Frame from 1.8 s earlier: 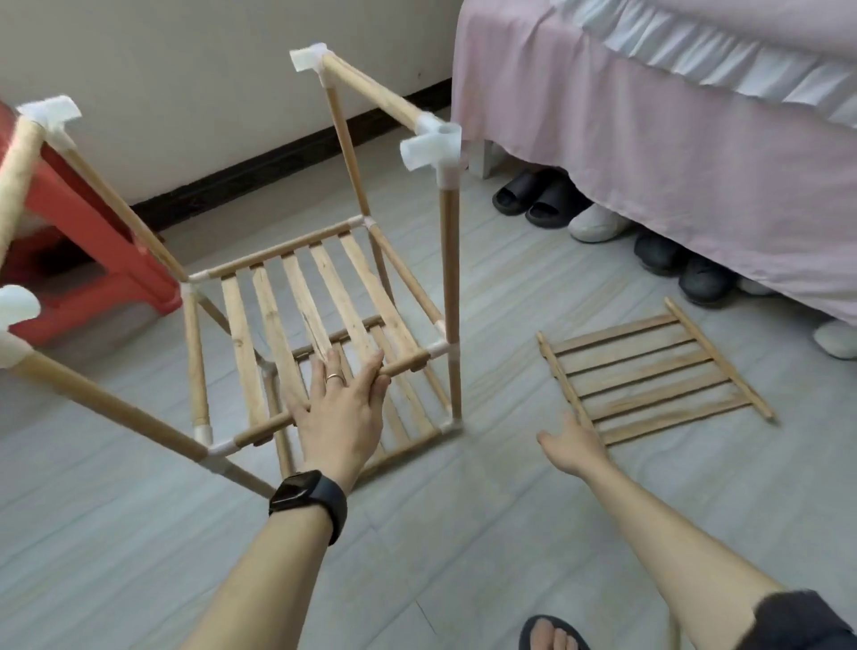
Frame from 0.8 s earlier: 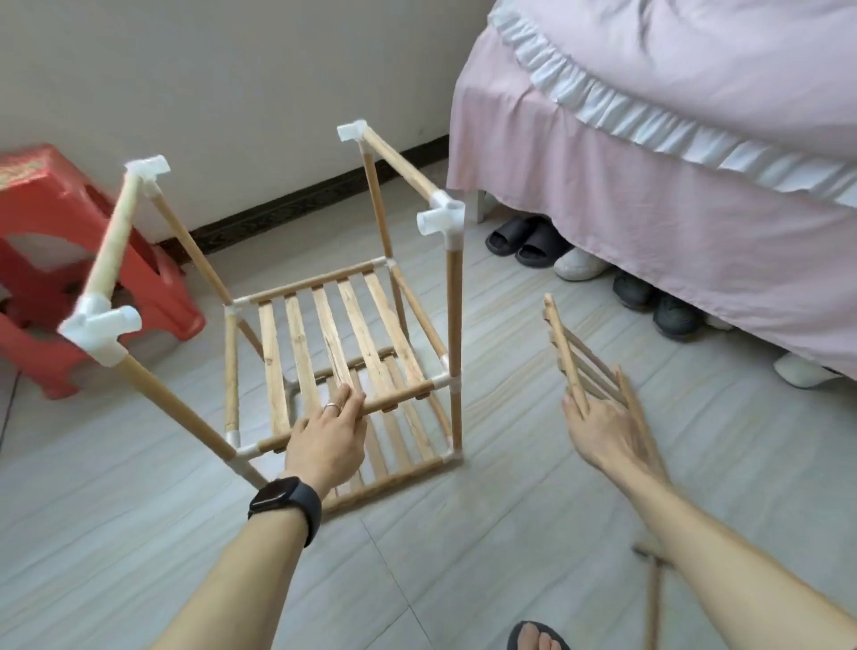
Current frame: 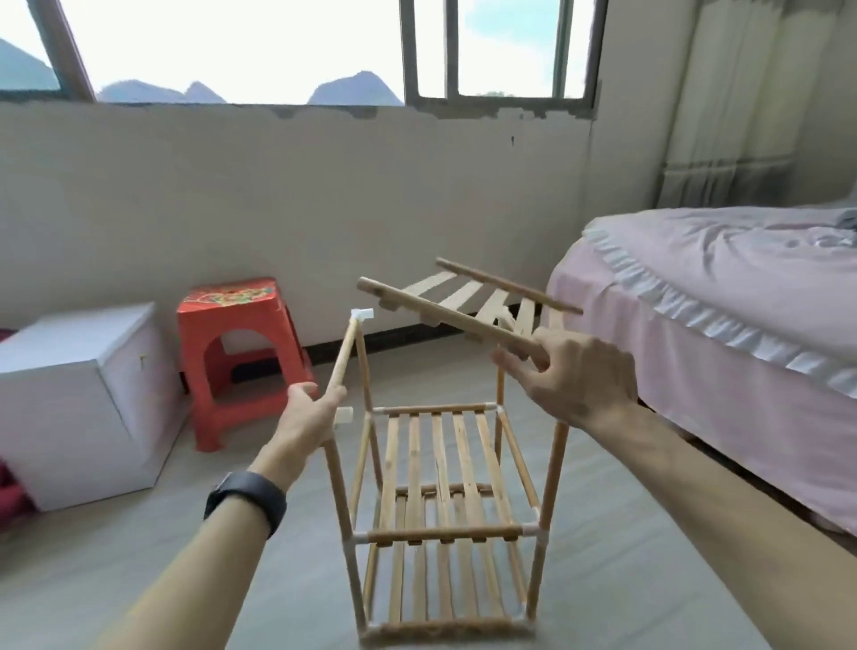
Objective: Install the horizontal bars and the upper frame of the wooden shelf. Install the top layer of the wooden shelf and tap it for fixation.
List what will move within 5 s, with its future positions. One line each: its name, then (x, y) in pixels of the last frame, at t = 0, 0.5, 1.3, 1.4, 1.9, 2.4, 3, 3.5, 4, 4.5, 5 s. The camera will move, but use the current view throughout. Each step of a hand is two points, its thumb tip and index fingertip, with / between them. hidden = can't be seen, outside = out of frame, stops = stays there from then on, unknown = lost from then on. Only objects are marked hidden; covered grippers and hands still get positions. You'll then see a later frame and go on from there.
wooden shelf frame with white connectors: (442, 469) (416, 501) (417, 491) (418, 498) (414, 510) (397, 496) (407, 500) (412, 506) (407, 505) (411, 509) (412, 514)
slatted wooden shelf panel: (471, 303) (424, 374) (417, 369) (416, 371) (413, 370) (390, 362) (418, 372) (411, 374) (409, 381) (416, 382) (426, 386)
left hand: (341, 385)/(324, 393) (310, 415)/(332, 431) (352, 414)/(350, 436) (357, 416)/(354, 437) (350, 418)/(349, 440) (283, 408)/(325, 448) (312, 422)/(313, 444) (315, 419)/(320, 442) (309, 417)/(311, 446) (309, 415)/(313, 452) (312, 408)/(317, 449)
right hand: (497, 352)/(538, 371) (469, 428)/(518, 432) (467, 436)/(477, 410) (441, 451)/(442, 436) (376, 456)/(386, 433) (345, 397)/(358, 409) (375, 416)/(396, 427) (361, 417)/(384, 429) (366, 427)/(388, 442) (380, 427)/(389, 452) (361, 429)/(367, 441)

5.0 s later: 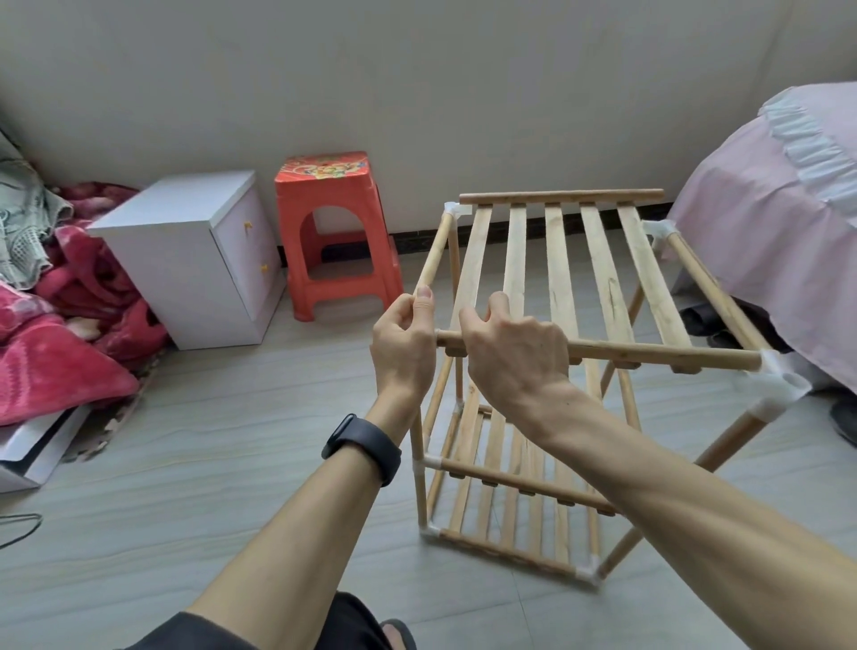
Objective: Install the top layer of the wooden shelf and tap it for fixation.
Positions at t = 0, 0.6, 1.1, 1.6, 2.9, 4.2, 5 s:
wooden shelf frame with white connectors: (520, 409) (531, 420) (521, 410) (513, 413) (520, 405) (552, 410) (524, 412)
slatted wooden shelf panel: (569, 271) (573, 284) (563, 281) (523, 268) (518, 262) (533, 273) (511, 286)
left hand: (426, 282)/(427, 327) (443, 313)/(439, 291) (435, 302)/(437, 325) (605, 368)/(609, 389) (567, 341)/(557, 334) (693, 357)/(650, 340) (669, 352)/(646, 348)
right hand: (477, 312)/(481, 327) (482, 355)/(497, 346) (491, 338)/(508, 365) (643, 351)/(612, 333) (582, 342)/(546, 377) (716, 327)/(661, 360) (696, 324)/(648, 348)

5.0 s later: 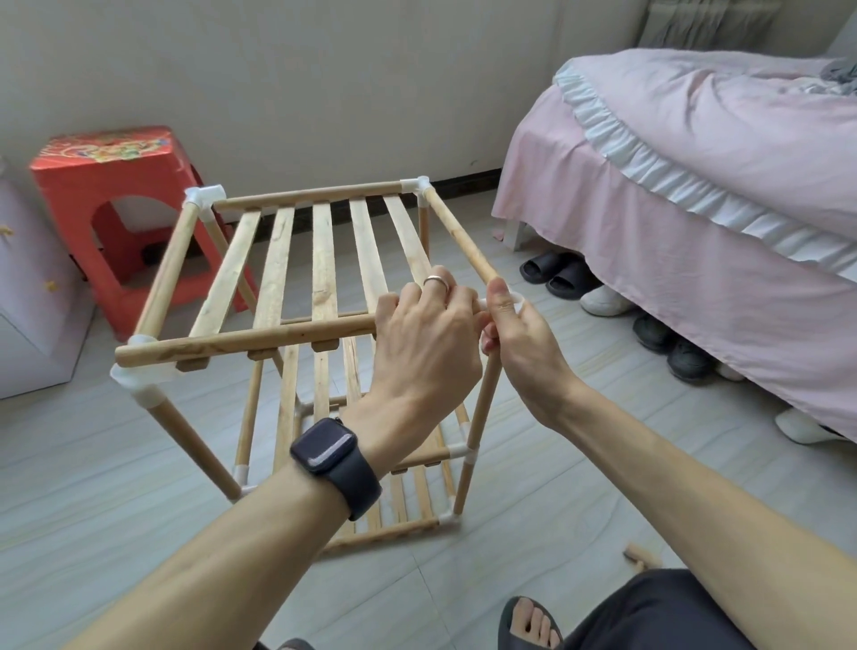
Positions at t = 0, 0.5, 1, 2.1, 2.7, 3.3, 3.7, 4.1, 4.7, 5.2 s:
wooden shelf frame with white connectors: (355, 395) (344, 390) (367, 384) (354, 386) (364, 398) (365, 390) (364, 383) (432, 376) (428, 367) (338, 377)
slatted wooden shelf panel: (315, 264) (320, 256) (332, 251) (345, 252) (359, 253) (353, 254) (365, 244) (449, 237) (440, 234) (316, 239)
left hand: (476, 306)/(461, 306) (336, 321)/(286, 320) (359, 312)/(328, 338) (278, 319)/(313, 339) (279, 321)/(298, 344) (304, 330)/(317, 349) (340, 320)/(393, 335) (238, 207)/(218, 232) (304, 288)/(324, 313) (423, 325)/(437, 330)
right hand: (492, 276)/(462, 306) (499, 267)/(479, 307) (512, 259)/(495, 299) (317, 316)/(296, 348) (328, 306)/(302, 342) (319, 320)/(294, 350) (367, 303)/(335, 348) (581, 267)/(584, 288) (411, 299)/(420, 294) (466, 271)/(436, 306)

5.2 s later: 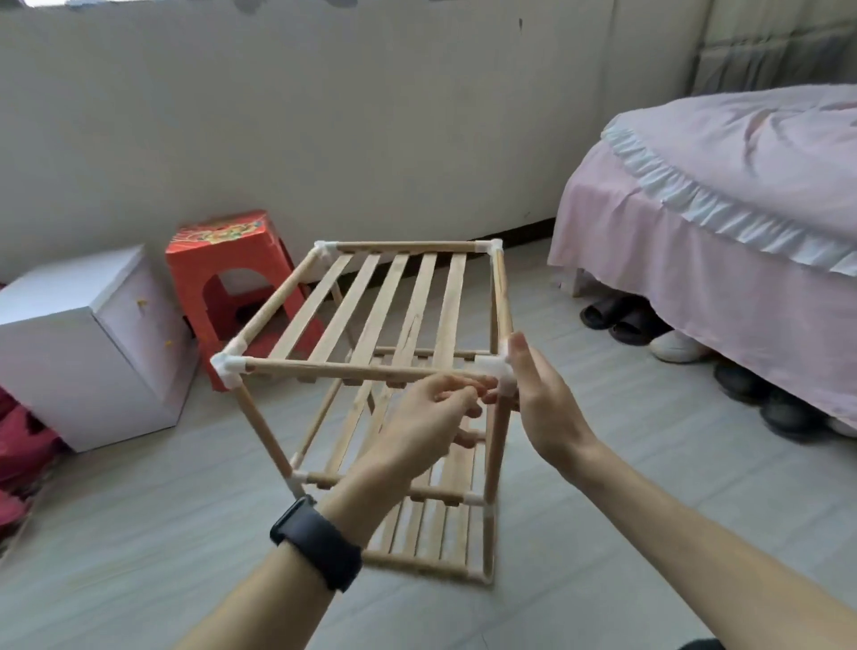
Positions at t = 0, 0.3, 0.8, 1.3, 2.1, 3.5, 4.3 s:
wooden shelf frame with white connectors: (399, 429) (399, 432) (403, 431) (401, 431) (405, 431) (429, 427) (424, 406)
slatted wooden shelf panel: (382, 308) (381, 307) (375, 309) (372, 307) (371, 310) (404, 306) (405, 296)
left hand: (475, 381)/(488, 385) (484, 395)/(474, 347) (479, 389)/(470, 365) (480, 368)/(467, 352) (476, 380)/(461, 354) (305, 341)/(306, 343) (330, 295)/(311, 277)
right hand: (512, 332)/(488, 363) (490, 345)/(474, 383) (500, 349)/(494, 384) (495, 342)/(504, 382) (488, 335)/(459, 369) (537, 301)/(525, 329) (513, 273)/(508, 293)

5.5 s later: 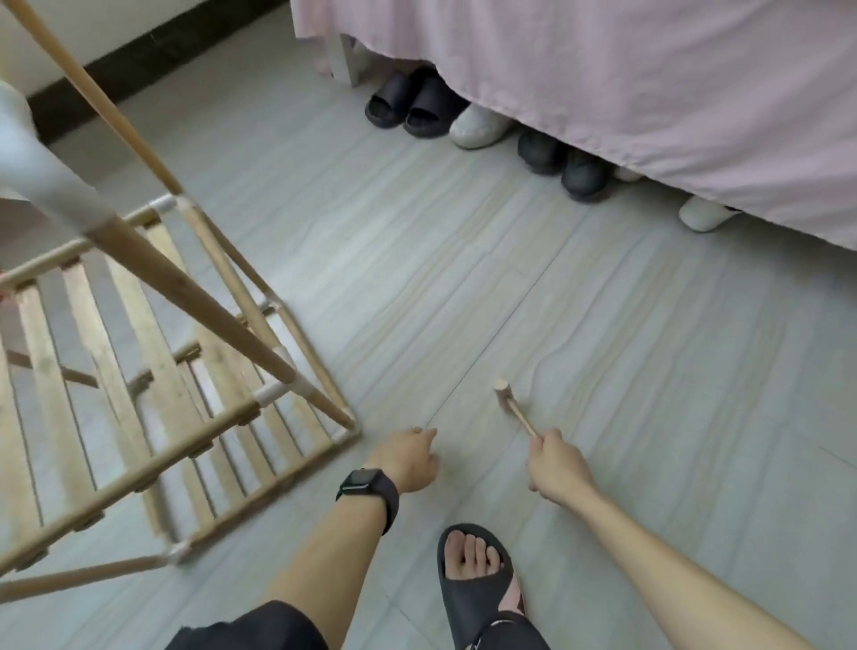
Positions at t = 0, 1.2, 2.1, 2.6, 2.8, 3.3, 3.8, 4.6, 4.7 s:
wooden shelf frame with white connectors: (114, 375) (134, 353) (132, 349) (85, 373) (111, 368) (129, 369) (121, 362) (103, 381) (97, 399)
small wooden mallet: (516, 409) hidden hidden hidden hidden hidden outside outside hidden
left hand: (435, 449)/(432, 428) outside outside unknown

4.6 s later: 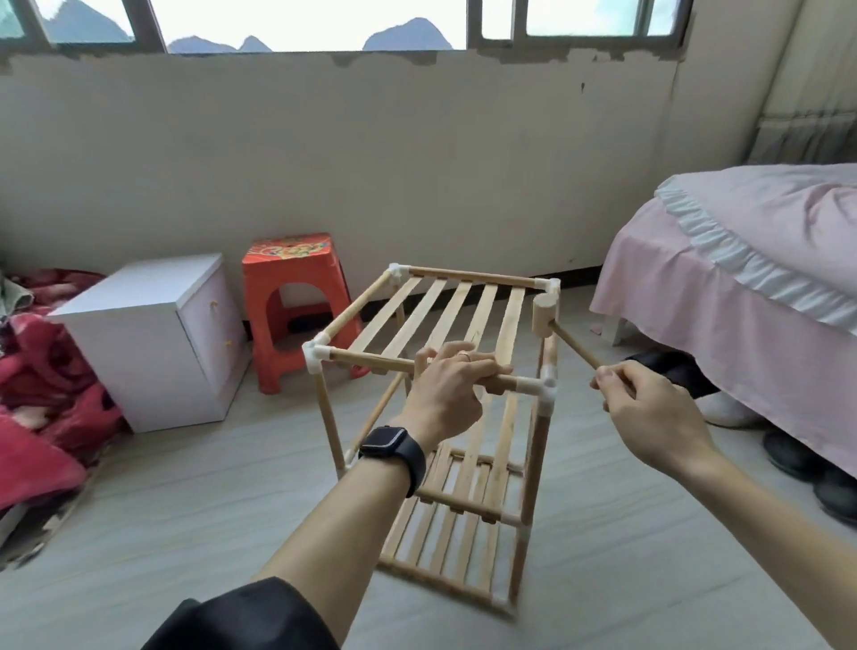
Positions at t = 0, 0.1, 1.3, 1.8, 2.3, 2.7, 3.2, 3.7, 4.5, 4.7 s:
wooden shelf frame with white connectors: (449, 442) (438, 450) (407, 449) (404, 446) (403, 427) (405, 431) (419, 434) (417, 435) (421, 450) (415, 461)
slatted wooden shelf panel: (449, 322) (443, 322) (387, 325) (389, 325) (397, 316) (397, 316) (399, 317) (399, 318) (408, 338) (401, 337)
small wooden mallet: (565, 335) (542, 324) (439, 335) (446, 335) (451, 330) (530, 327) (560, 326) (560, 323) (479, 336) (437, 335)
left hand: (471, 385)/(510, 364) (483, 401)/(503, 371) (354, 404)/(362, 397) (358, 389)/(330, 393) (360, 397)/(350, 376) (446, 377)/(442, 376) (434, 374)/(437, 378) (436, 379)/(437, 381) (357, 381)/(356, 367) (328, 375)/(322, 350)
right hand: (603, 367)/(597, 392) (577, 355)/(571, 380) (477, 350)/(477, 366) (490, 352)/(487, 371) (490, 358)/(483, 373) (570, 355)/(560, 383) (599, 365)/(593, 391) (597, 365)/(598, 398) (516, 363)/(514, 393) (475, 364)/(468, 370)

